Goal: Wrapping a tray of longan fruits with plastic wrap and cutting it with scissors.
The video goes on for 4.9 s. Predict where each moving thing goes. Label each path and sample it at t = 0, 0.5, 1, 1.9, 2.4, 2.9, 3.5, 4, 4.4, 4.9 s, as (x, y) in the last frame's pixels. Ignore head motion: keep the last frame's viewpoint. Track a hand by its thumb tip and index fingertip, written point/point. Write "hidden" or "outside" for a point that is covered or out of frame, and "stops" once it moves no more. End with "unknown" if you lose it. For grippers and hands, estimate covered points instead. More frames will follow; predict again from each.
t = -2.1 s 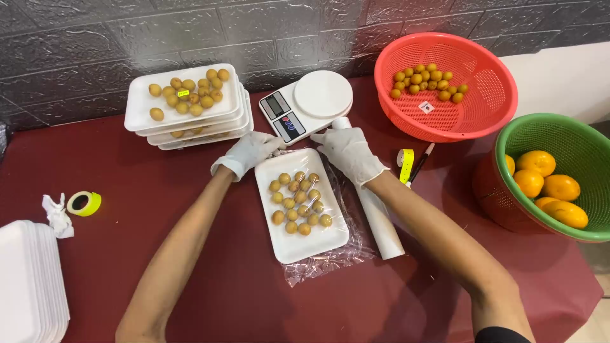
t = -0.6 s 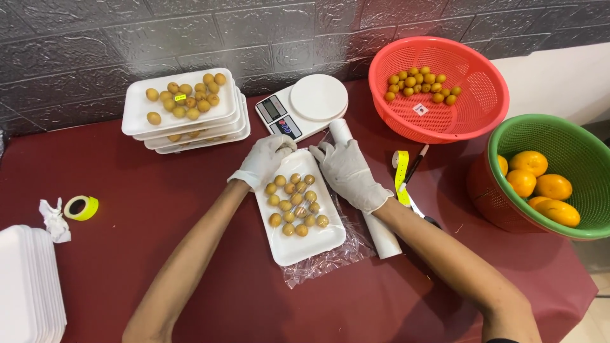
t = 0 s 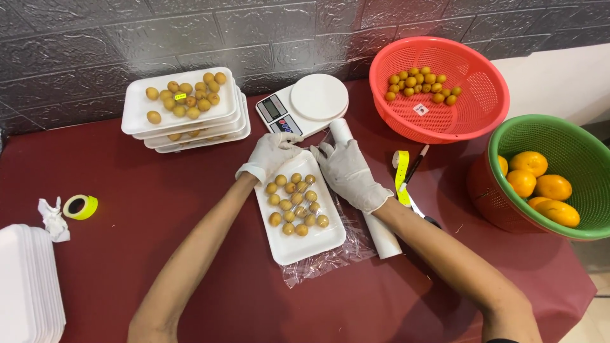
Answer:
left hand: (301, 153)/(303, 138) (293, 158)/(295, 142) (316, 308)/(325, 274) (310, 310)/(324, 279) (312, 312)/(323, 280) stops
right hand: (327, 165)/(312, 150) (329, 167)/(320, 156) (338, 198)/(329, 178) (366, 217)/(354, 229) (377, 254)/(352, 250) (376, 234)/(355, 225) (373, 218)/(347, 212) (372, 222)/(348, 213) (384, 198)/(373, 190) (362, 203)/(339, 184)

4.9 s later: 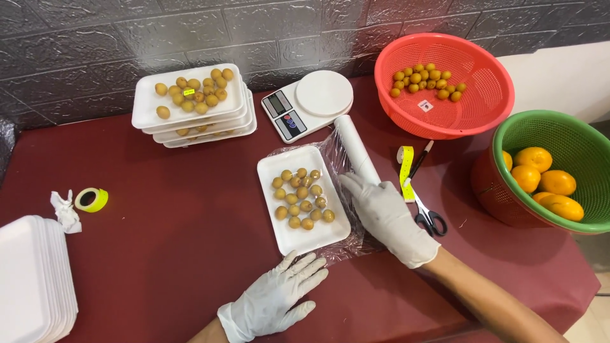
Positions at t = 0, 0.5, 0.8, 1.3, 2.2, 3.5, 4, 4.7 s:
black-handled scissors: (424, 211) (424, 211) (424, 211) (429, 211) (435, 213) (409, 261) (406, 254) (397, 243)
left hand: (315, 304)/(327, 273) (259, 221)/(259, 197) (288, 188)/(293, 169) (362, 159)/(366, 156) stops
right hand: (365, 196)/(342, 177) (370, 198)/(366, 180) (371, 200)/(361, 183) (389, 191)/(392, 172) (422, 232)/(425, 210) (403, 273)/(389, 262) (396, 265)/(385, 261) (381, 253)/(382, 249)

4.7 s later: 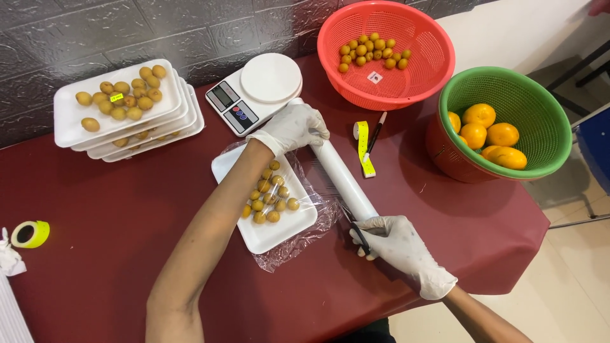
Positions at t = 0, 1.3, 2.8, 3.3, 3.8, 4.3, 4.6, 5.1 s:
black-handled scissors: (355, 226) (342, 212) (337, 201) (332, 195) (339, 203) (328, 193) (338, 200) (328, 190)
right hand: (349, 233)/(350, 229) (345, 224)/(346, 211) (340, 213)/(337, 202) (338, 204)/(334, 195) (348, 213)/(343, 204) (332, 201)/(330, 195) (339, 206)/(339, 201) (331, 197)/(329, 191)

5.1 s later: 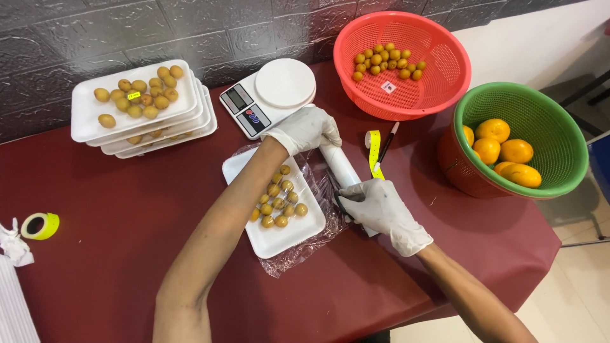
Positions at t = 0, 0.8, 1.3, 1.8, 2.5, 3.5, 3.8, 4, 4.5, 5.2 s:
black-handled scissors: (340, 199) (333, 187) (329, 180) (327, 175) (324, 168) (315, 152) (312, 149) (311, 148) (309, 145) (306, 143)
left hand: (329, 145)/(341, 142) (329, 146)/(340, 141) (330, 139)/(339, 136) (327, 138)/(338, 138) (326, 137)/(339, 139) (326, 139)/(336, 137) (322, 135)/(332, 137) (321, 133)/(329, 136) stops
right hand: (342, 205)/(339, 199) (336, 191)/(335, 187) (329, 186)/(327, 179) (328, 178)/(327, 172) (328, 174)/(326, 166) (317, 153)/(317, 148) (315, 147)/(313, 139) stops

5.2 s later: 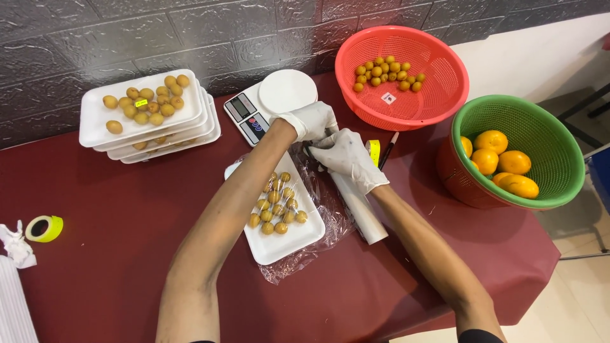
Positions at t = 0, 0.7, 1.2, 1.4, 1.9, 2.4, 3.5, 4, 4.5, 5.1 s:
roll of plastic wrap: (342, 178) (341, 178) (343, 176) (343, 174) (345, 176) (345, 177) (347, 207) (6, 195) (34, 204) (26, 206)
black-handled scissors: (308, 152) (304, 152) (351, 186) (350, 190) (321, 151) (317, 145) (413, 211) (416, 215) (404, 211) (404, 211)
left hand: (322, 142)/(328, 145) (320, 142)/(326, 143) (329, 148)/(342, 143) (328, 135)/(343, 130) (310, 122)/(322, 124) (308, 125)/(323, 124) (329, 197)/(345, 189) (22, 206)/(25, 180) (33, 219)/(46, 189) (161, 243)/(161, 217)
right hand: (315, 151)/(316, 146) (307, 154)/(305, 147) (349, 195)/(344, 177) (353, 197)/(347, 180) (319, 151)/(317, 155) (313, 149)/(311, 146) (414, 230)/(415, 219) (419, 226)/(420, 225) (329, 186)/(323, 177) (307, 193)/(308, 176)

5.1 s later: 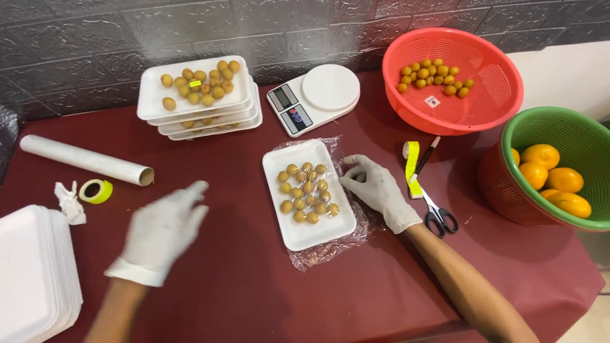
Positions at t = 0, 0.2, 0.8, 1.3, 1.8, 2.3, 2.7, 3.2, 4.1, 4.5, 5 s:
white foam tray of longans with plastic film: (309, 194) (309, 194) (311, 194) (310, 192) (310, 194) (308, 194) (301, 199) (322, 246) (326, 257) stops
left hand: (200, 210)/(202, 185) (251, 207)/(254, 189) (272, 202)/(266, 191) (272, 203)/(269, 194) (276, 204)/(271, 197) (266, 195)/(273, 194) (271, 200)/(283, 198) (290, 218)/(311, 221) (293, 227)/(314, 231) stops
right hand: (340, 181)/(342, 165) (346, 180)/(347, 161) (347, 194)/(346, 167) (348, 203)/(351, 174) (346, 200)/(348, 176) (338, 197)/(338, 178) (340, 198)/(345, 188) (345, 186)/(339, 177) (337, 186)/(334, 195) (336, 182)/(328, 189) (339, 191)/(339, 191)

